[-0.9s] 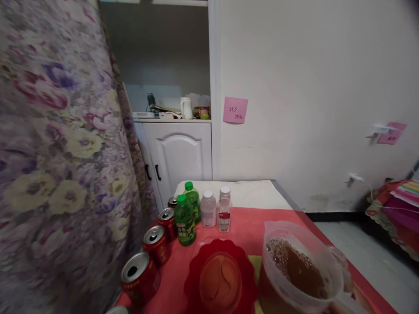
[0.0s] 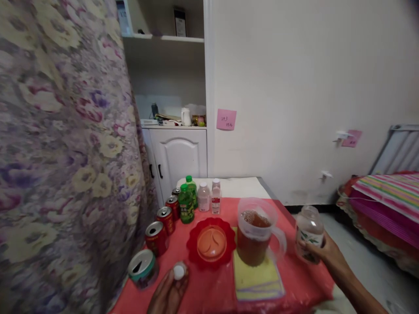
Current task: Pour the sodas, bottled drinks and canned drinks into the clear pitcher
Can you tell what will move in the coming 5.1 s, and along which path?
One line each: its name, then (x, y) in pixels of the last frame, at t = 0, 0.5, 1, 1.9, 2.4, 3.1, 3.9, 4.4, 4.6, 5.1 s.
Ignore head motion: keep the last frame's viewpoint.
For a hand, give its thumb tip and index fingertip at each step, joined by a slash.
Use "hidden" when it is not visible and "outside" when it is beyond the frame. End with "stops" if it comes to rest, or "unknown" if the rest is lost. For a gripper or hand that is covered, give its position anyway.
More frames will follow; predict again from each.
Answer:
clear tea bottle with white leaf-print label: (309, 235) (317, 203) (298, 199) (293, 200) (291, 200) (295, 201) (295, 200) (293, 198) stops
right hand: (302, 238)/(306, 228) (313, 217)/(311, 196) (293, 212)/(290, 190) (294, 208)/(289, 190) (295, 207)/(287, 190) (298, 209)/(291, 192) (298, 208)/(291, 190) stops

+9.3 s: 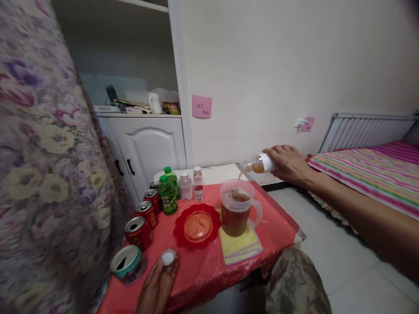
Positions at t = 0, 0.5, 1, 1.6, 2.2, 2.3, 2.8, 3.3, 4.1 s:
clear tea bottle with white leaf-print label: (267, 162) (270, 158) (270, 160) (267, 162) (263, 162) (261, 164) (248, 171) (247, 173) (251, 173)
white bottle cap: (168, 257) (169, 258) (169, 258) (169, 257) (168, 258) (169, 257) (169, 258) (174, 258) (192, 268)
left hand: (165, 259)/(166, 249) (167, 259)/(168, 250) (166, 259)/(168, 250) (166, 258)/(167, 248) (166, 258)/(167, 250) (166, 259)/(167, 251) (167, 258)/(168, 250) (172, 258)/(173, 251) (189, 267)/(191, 258)
right hand: (273, 165)/(264, 155) (277, 160)/(268, 151) (278, 162)/(268, 152) (278, 162)/(264, 155) (274, 158)/(260, 155) (271, 159)/(258, 156) (254, 167)/(245, 166) (250, 169)/(240, 168) (259, 171)/(245, 167)

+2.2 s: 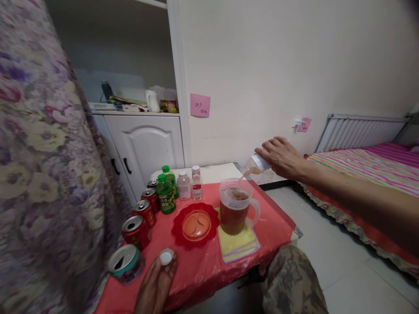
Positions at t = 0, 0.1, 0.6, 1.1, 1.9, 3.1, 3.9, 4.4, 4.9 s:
clear tea bottle with white leaf-print label: (261, 161) (259, 163) (247, 170) (245, 172) (249, 172) (225, 264) (232, 275) stops
white bottle cap: (166, 257) (166, 257) (166, 258) (172, 258) (190, 267) (199, 252) (217, 248) (210, 250) (212, 254)
left hand: (163, 258)/(164, 250) (163, 258)/(164, 250) (164, 258)/(165, 250) (170, 257)/(170, 251) (187, 267)/(188, 257) (202, 254)/(202, 240) (221, 261)/(223, 232) (221, 255)/(220, 231) (221, 254)/(217, 243)
right hand: (272, 158)/(258, 154) (269, 158)/(256, 155) (252, 166)/(244, 165) (248, 167)/(239, 167) (257, 170)/(243, 166) (226, 296)/(215, 250) (235, 304)/(220, 258) (236, 304)/(220, 256) (234, 308)/(218, 258)

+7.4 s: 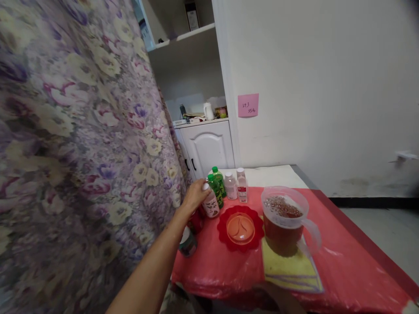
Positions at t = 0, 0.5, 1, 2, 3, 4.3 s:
orange pitcher lid: (240, 228) (240, 228) (240, 228) (242, 226) (242, 224) (232, 232)
left hand: (211, 188)/(209, 184) (212, 192)/(212, 188) (211, 205)/(211, 195) (240, 230)/(237, 230) (237, 233)/(236, 237) (223, 251)/(228, 254)

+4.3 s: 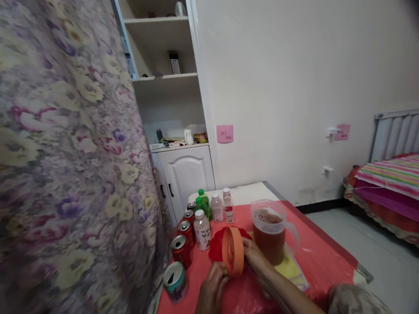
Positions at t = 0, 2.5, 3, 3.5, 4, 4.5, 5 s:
orange pitcher lid: (232, 251) (264, 211) (267, 211) (267, 210) (272, 206) (267, 212) (270, 213)

